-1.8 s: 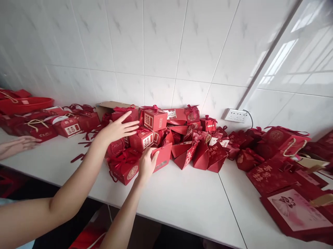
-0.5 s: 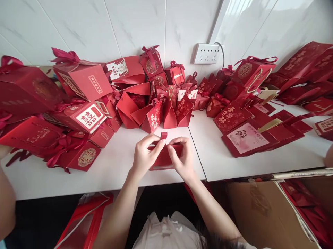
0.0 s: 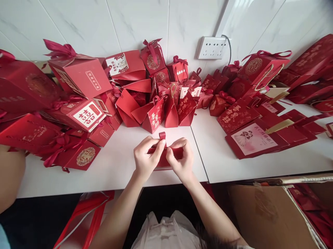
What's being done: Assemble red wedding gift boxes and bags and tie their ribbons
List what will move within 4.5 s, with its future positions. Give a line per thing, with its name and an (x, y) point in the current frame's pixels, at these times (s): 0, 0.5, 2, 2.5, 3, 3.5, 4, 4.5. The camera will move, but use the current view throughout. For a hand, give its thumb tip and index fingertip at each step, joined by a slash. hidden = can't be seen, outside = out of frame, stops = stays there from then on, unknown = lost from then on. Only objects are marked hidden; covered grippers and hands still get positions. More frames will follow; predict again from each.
left hand: (163, 139)/(163, 148) (164, 139)/(163, 149) (161, 149)/(166, 140) (162, 147)/(166, 140) (162, 148)/(166, 140) (162, 148)/(160, 136) (161, 147)/(159, 147) (159, 168)/(150, 145)

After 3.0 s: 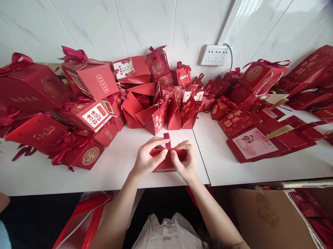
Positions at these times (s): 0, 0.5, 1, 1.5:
left hand: (166, 149)/(170, 142) (166, 149)/(165, 138) (166, 148)/(164, 148) (162, 169)/(153, 147)

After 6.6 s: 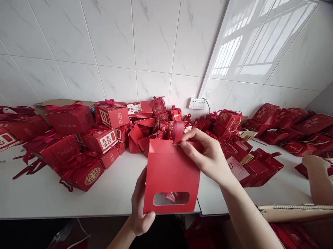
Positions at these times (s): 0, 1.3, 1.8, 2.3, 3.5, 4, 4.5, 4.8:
plain red gift bag with clear window: (172, 177) (194, 182) (194, 187) (192, 181) (192, 175) (200, 176) (266, 208) (304, 241)
right hand: (183, 142)/(183, 144) (215, 179)/(217, 176) (224, 184)/(218, 179) (221, 183)/(214, 175) (215, 197)/(211, 175) (216, 193)/(216, 174) (283, 240)/(296, 218) outside

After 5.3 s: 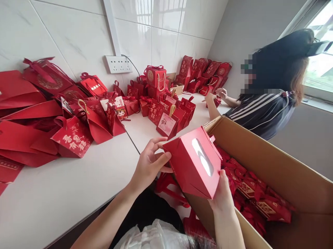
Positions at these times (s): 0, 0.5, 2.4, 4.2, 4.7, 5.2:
plain red gift bag with clear window: (195, 163) (206, 165) outside hidden hidden hidden
red floral gift bag with gold characters: hidden hidden hidden (51, 150) (56, 149) (82, 166)
left hand: (171, 151)/(168, 142) (177, 162)/(173, 158) (213, 190)/(210, 175) (128, 162)/(127, 147) (44, 153)/(49, 151) (72, 160)/(74, 159)
right hand: (219, 169)/(205, 161) (236, 173)/(220, 159) outside/(318, 248) unknown

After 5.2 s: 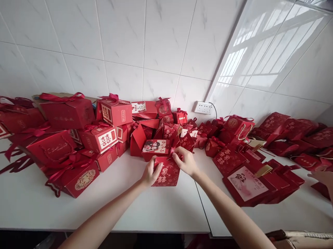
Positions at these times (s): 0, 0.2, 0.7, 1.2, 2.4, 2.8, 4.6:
red floral gift bag with gold characters: (166, 171) (166, 170) (169, 170) (169, 170) (169, 170) (169, 170) (180, 156)
left hand: (162, 161)/(161, 161) (161, 162)/(161, 162) (172, 154)/(169, 156) (168, 157)/(174, 154) (170, 157)/(168, 152) (169, 158)/(165, 150) unknown
right hand: (174, 152)/(175, 156) (173, 153)/(173, 160) (175, 157)/(174, 160) (177, 160)/(172, 159) (174, 158)/(174, 162) (176, 161)/(175, 156) (196, 151)/(190, 148)

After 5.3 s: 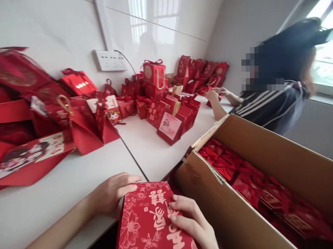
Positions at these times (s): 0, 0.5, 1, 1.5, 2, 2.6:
red floral gift bag with gold characters: (152, 218) (179, 185) (193, 168) (201, 158) (206, 155) hidden
left hand: (132, 207)/(139, 189) (193, 196)/(208, 165) (202, 170)/(207, 157) (201, 171)/(206, 158) (203, 175)/(208, 156) (83, 176)/(90, 167)

